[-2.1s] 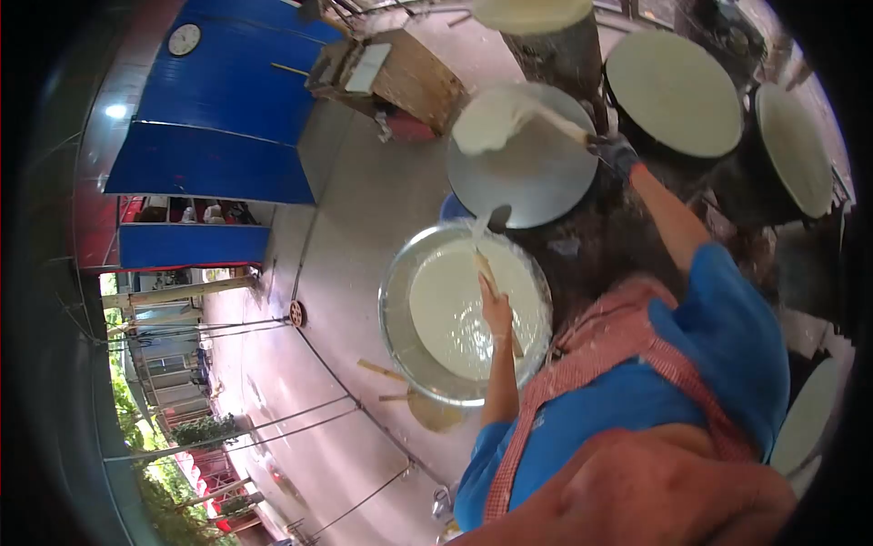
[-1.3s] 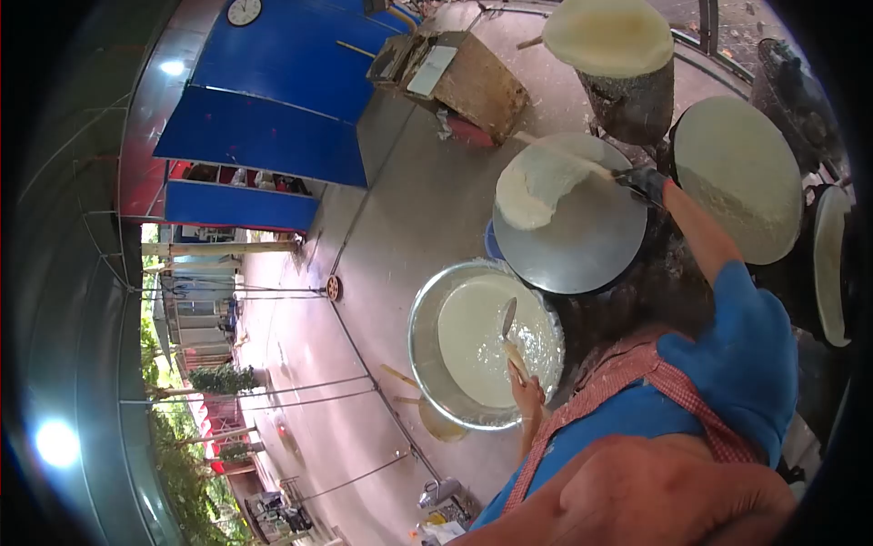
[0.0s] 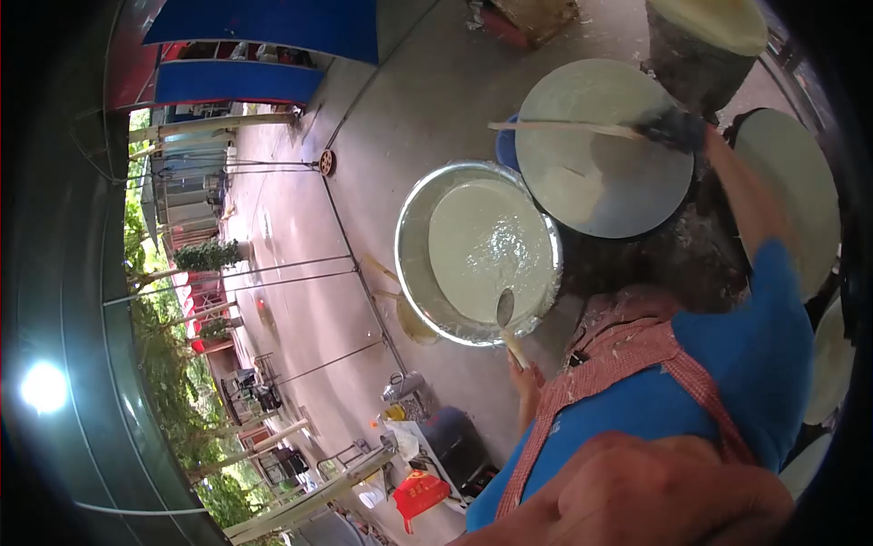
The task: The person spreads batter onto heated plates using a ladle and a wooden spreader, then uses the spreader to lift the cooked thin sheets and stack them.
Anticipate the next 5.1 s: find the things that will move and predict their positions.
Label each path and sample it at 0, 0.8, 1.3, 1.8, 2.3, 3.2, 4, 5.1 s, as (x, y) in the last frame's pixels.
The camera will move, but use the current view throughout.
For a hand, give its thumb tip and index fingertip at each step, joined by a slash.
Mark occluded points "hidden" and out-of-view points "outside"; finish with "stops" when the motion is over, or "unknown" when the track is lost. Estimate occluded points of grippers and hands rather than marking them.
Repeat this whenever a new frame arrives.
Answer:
metal ladle with wooden handle: (511, 341) (477, 364) (476, 378) (517, 357) (533, 350) (501, 334) (549, 290) (686, 398)
long flat wooden spreader: (580, 128) (593, 256) (646, 234) (673, 175) (687, 132) (669, 158) (628, 255) (817, 339)
left hand: (533, 365)/(509, 349) (489, 382)/(472, 361) (486, 399)/(484, 391) (516, 381)/(518, 385) (530, 374)/(533, 381) (500, 344)/(497, 355) (552, 290)/(551, 305) (673, 404)/(662, 414)
right hand: (654, 129)/(653, 133) (614, 307)/(620, 297) (663, 288)/(665, 283) (690, 224)/(694, 216) (693, 164)/(689, 159) (687, 195)/(690, 195) (658, 325)/(662, 312) (814, 402)/(819, 396)

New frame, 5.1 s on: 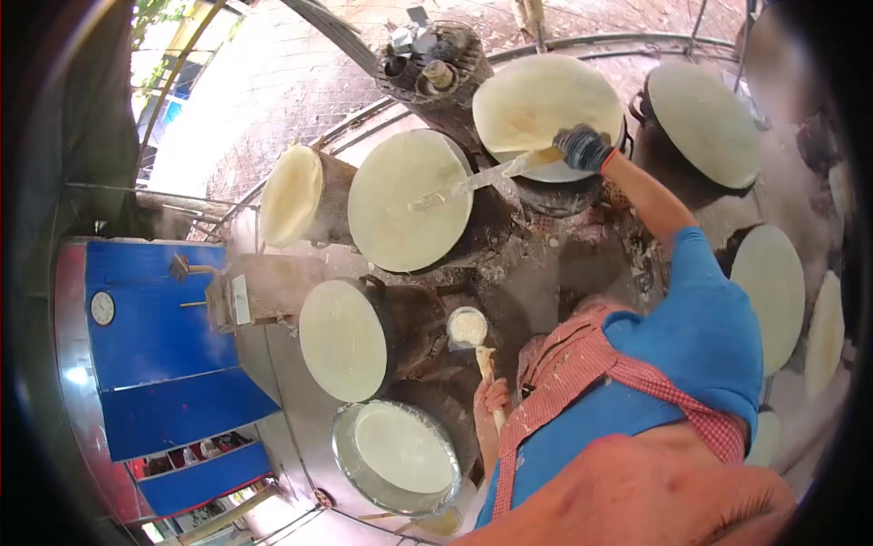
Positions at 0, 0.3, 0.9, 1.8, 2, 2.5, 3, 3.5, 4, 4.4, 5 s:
metal ladle with wooden handle: (484, 363) (460, 387) (424, 416) (390, 417) (399, 459) (437, 463) outside (358, 507) (499, 321) (543, 111) (475, 66)
long flat wooden spreader: (491, 176) (373, 113) (318, 166) (281, 210) (318, 330) (401, 438) (288, 492) (387, 433) (584, 297) (635, 148) (600, 103)
thin round cooked sheet: (546, 115) (509, 66) (264, 210) (292, 198) stops
left hand: (486, 377)/(487, 391) (465, 398)/(468, 410) (434, 423)/(429, 413) (399, 419)/(399, 420) (410, 457)/(411, 455) (438, 459)/(439, 460) outside (360, 509)/(365, 516) (489, 320)/(495, 320) (555, 119)/(546, 118) (489, 84)/(467, 62)
right hand: (567, 152)/(562, 144) (435, 45)/(433, 41) (208, 183)/(214, 180) (322, 201)/(320, 195) (325, 289)/(325, 290) (396, 417)/(391, 407) (315, 467)/(306, 456) (435, 409)/(439, 404) (654, 329)/(658, 316) (665, 181)/(659, 166) (618, 151)/(615, 138)

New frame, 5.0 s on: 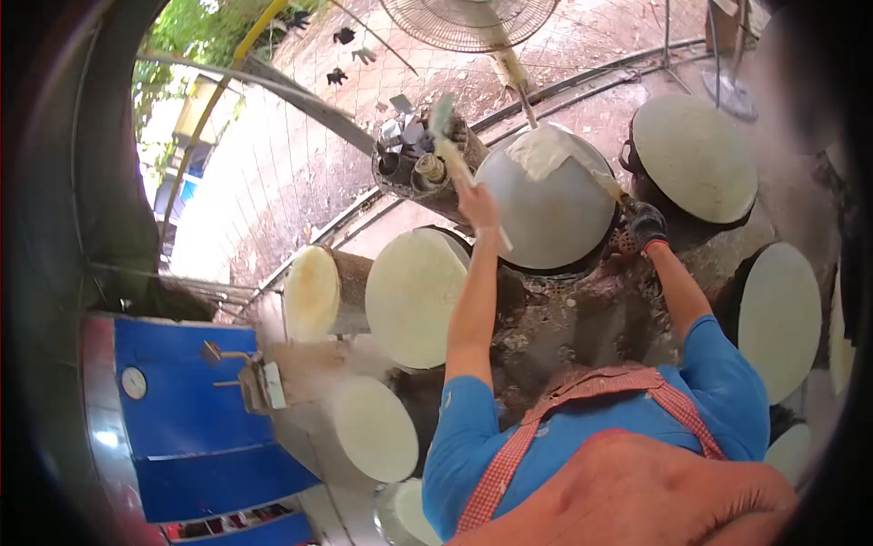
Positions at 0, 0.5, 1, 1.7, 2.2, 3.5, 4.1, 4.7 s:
metal ladle with wooden handle: (461, 171) (491, 311) (495, 309) (515, 363) (515, 387) (484, 441) (487, 439) (524, 400)
long flat wooden spreader: (589, 167) (544, 201) (578, 173) (551, 205) (554, 190) (558, 288) (593, 234) (605, 227)
left hand: (477, 187)/(452, 168) (500, 335)/(486, 313) (507, 335)/(489, 308) (535, 382)/(510, 369) (537, 401)/(511, 391) (497, 456)/(478, 437) (489, 459)/(495, 474) (526, 414)/(528, 429)
right hand: (614, 214)/(610, 200) (581, 231)/(585, 224) (610, 197)/(608, 196) (599, 191)/(593, 189) (594, 185)/(582, 178) (594, 327)/(594, 319) (613, 272)/(615, 262) (635, 269)/(638, 263)

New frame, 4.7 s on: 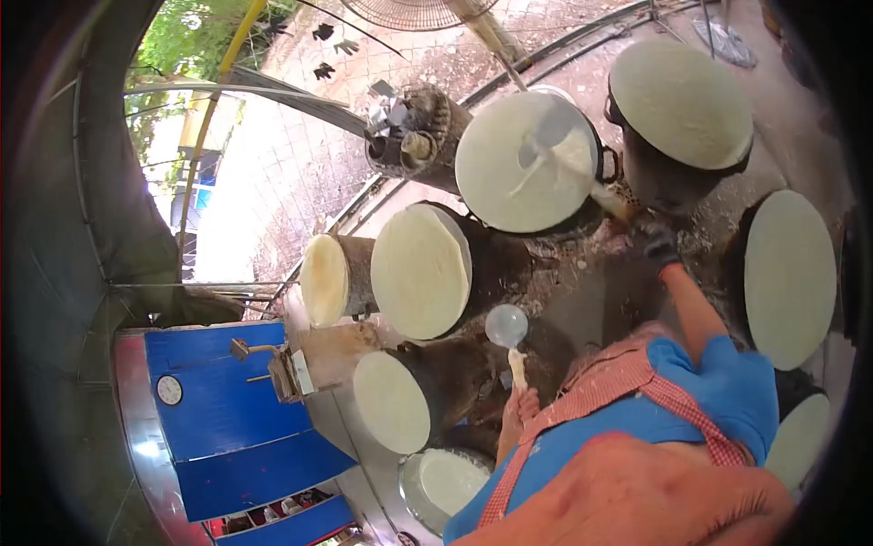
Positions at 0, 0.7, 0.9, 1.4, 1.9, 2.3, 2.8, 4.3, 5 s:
metal ladle with wooden handle: (516, 366) (501, 375) (498, 369) (486, 313) (510, 270) (501, 349) (538, 426) (459, 423) (447, 421)
long flat wooden spreader: (589, 184) (576, 169) (562, 179) (578, 159) (565, 221) (515, 267) (459, 345) hidden (330, 245)
thin round cooked sheet: (420, 270) (420, 270) (420, 270) (420, 270) (420, 270) (420, 270) (420, 270) (292, 285) (317, 286)
left hand: (518, 380)/(521, 395) (505, 388)/(505, 402) (500, 382)/(499, 395) (487, 319)/(487, 327) (512, 268)/(514, 278) (497, 350)/(506, 339) (537, 428)/(540, 423) (472, 440)/(471, 428) (458, 441)/(459, 429)
right hand: (625, 226)/(630, 220) (599, 202)/(600, 195) (599, 212)/(597, 205) (625, 184)/(620, 175) (621, 258)/(617, 249) (592, 296)/(586, 276) (487, 289)/(472, 288) (247, 237)/(245, 240) (333, 247)/(340, 241)

